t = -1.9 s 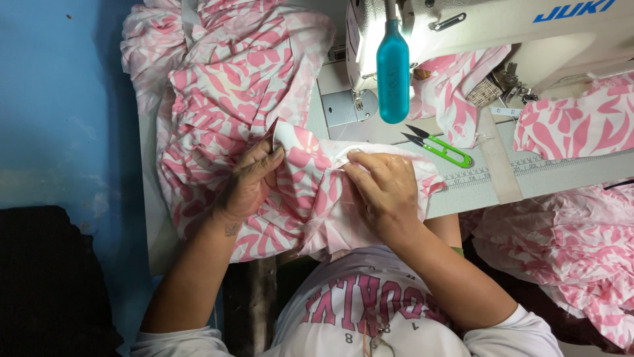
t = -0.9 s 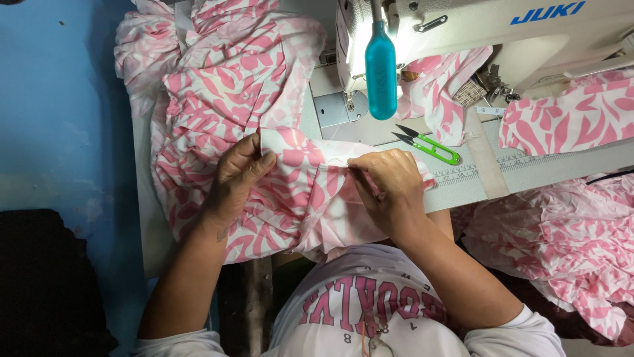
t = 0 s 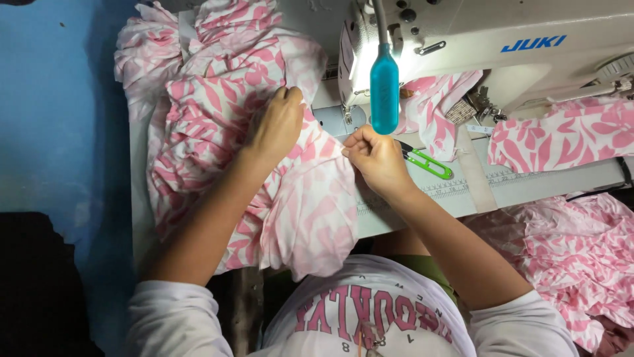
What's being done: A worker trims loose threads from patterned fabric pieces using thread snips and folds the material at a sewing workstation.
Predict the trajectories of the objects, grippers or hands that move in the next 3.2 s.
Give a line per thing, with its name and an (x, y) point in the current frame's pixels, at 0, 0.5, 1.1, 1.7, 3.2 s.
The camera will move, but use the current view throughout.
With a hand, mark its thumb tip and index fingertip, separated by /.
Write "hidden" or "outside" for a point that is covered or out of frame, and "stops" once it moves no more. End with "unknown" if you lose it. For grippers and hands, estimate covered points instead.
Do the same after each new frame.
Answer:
pink and white floral garment: (254, 164) (258, 161) (256, 152) (261, 148) (261, 153)
left hand: (303, 108)/(295, 106) (310, 98)/(305, 97) (306, 76)/(310, 74) (313, 73)/(309, 75) (315, 77)/(305, 74)
right hand: (347, 154)/(346, 148) (352, 144)/(353, 143) (355, 142)/(353, 119) (352, 141)/(355, 118) (527, 119)/(556, 91)

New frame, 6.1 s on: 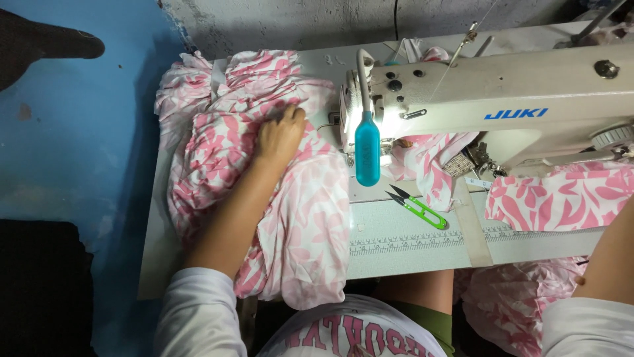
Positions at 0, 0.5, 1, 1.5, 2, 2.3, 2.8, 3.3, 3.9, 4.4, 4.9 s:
pink and white floral garment: (266, 193) (245, 205) (240, 211) (236, 214) (233, 213) (226, 213) (230, 212) (240, 206) (241, 253) (268, 263) (324, 233)
green thread snips: (419, 208) (419, 208) (395, 198) (326, 191) (377, 201) (445, 218) (456, 220) stops
left hand: (303, 124)/(298, 119) (254, 159)/(247, 156) (256, 178)/(249, 176) (261, 182)/(252, 179) (263, 195)/(256, 195) (267, 257)/(256, 264) (256, 283)/(248, 268) (263, 288)/(262, 284) outside (169, 211)/(193, 214) (269, 162)/(278, 165)

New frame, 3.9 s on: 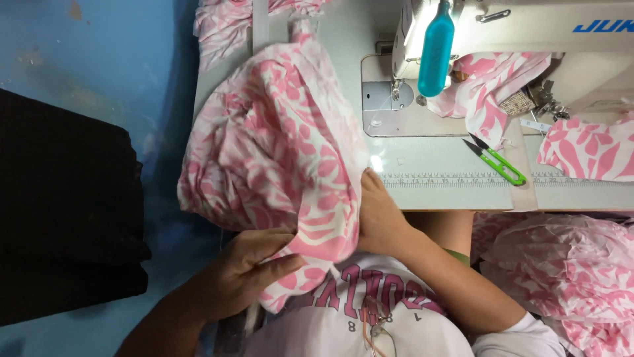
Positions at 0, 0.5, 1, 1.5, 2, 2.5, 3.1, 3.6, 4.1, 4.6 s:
pink and white floral garment: (277, 164) (305, 173) (356, 164) (345, 164) (341, 160) (343, 159) (345, 160) (343, 162) (345, 162) (348, 160)
left hand: (303, 261)/(319, 257) (212, 103)/(234, 114) (304, 87)/(314, 92) (305, 93)/(315, 100) (302, 94)/(314, 97) (301, 97)/(313, 99) (297, 93)/(310, 93) (298, 91)/(310, 89) (299, 93)/(312, 89) (310, 92)/(320, 74)
right hand: (336, 224)/(334, 204) (404, 205)/(410, 184) (439, 138)/(444, 121) (360, 111)/(362, 111) (368, 108)/(366, 108) (374, 113)/(366, 119) (356, 117)/(358, 114) (373, 121)/(377, 120) (372, 125)/(375, 116) (383, 125)/(383, 122)

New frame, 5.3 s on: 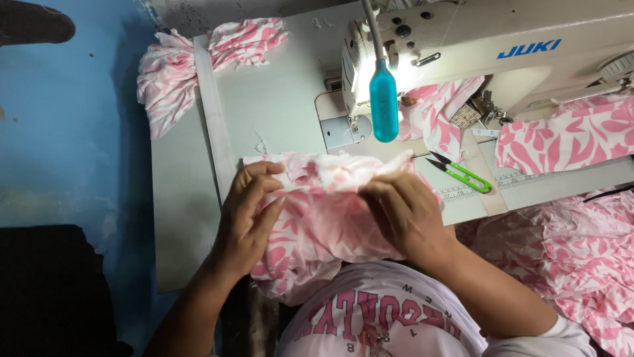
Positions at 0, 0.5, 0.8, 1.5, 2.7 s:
pink and white floral garment: (332, 216) (322, 215) (325, 207) (323, 200) (324, 205)
left hand: (284, 197)/(287, 193) (299, 132)/(295, 130) (315, 120)/(310, 115) (324, 106)/(318, 91) (313, 98)/(321, 92)
right hand: (365, 196)/(359, 193) (356, 167)/(357, 168) (360, 149)/(362, 140) (365, 148)/(359, 134) (531, 113)/(558, 86)

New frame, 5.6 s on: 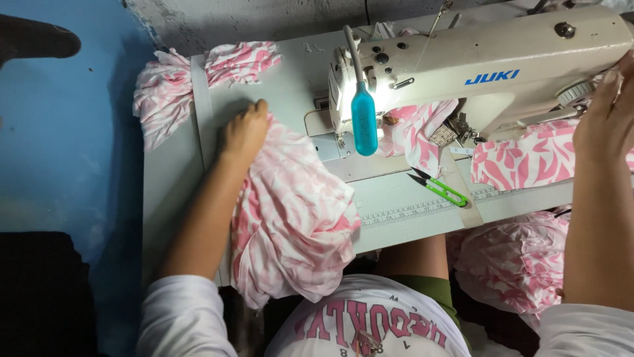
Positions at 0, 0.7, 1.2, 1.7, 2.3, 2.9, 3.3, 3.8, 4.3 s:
pink and white floral garment: (293, 213) (289, 221) (291, 227) (289, 226) (285, 225) (284, 228) (285, 226) (286, 213) (291, 217)
green thread snips: (439, 187) (425, 177) (320, 157) (322, 149) (315, 165) (308, 160) (310, 159) (384, 168) (415, 176)
left hand: (266, 114)/(259, 112) (233, 140)/(230, 134) (247, 161)/(245, 155) (264, 158)/(245, 157) (260, 159)/(245, 161) (265, 166)/(252, 168) (260, 164)/(248, 165) (224, 140)/(196, 132) (229, 201)/(232, 195)
right hand: (613, 75)/(633, 49) (421, 172)/(425, 171) (312, 165)/(306, 138) (316, 153)/(317, 145) (318, 169)/(317, 164) (306, 168)/(309, 155) (307, 165)/(308, 156) (378, 173)/(376, 163) (404, 184)/(402, 169)

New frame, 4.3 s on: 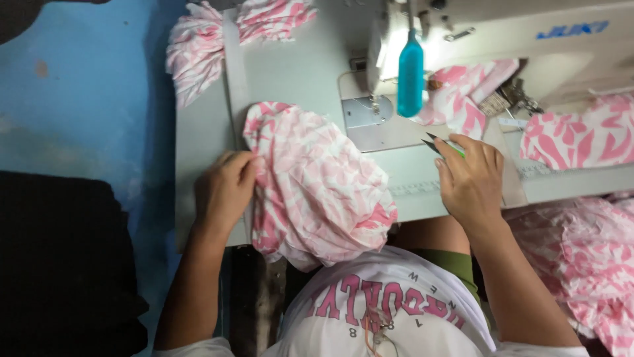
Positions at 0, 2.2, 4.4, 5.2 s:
green thread snips: (452, 150) (544, 155) hidden hidden
pink and white floral garment: hidden (593, 263) (438, 202) (392, 225)
left hand: (254, 167)/(256, 161) (602, 341)/(602, 324) (255, 236)/(275, 236) (206, 210)/(234, 209)
right hand: (438, 158)/(437, 142) (577, 244)/(581, 240) (612, 50)/(608, 67) (482, 122)/(497, 124)

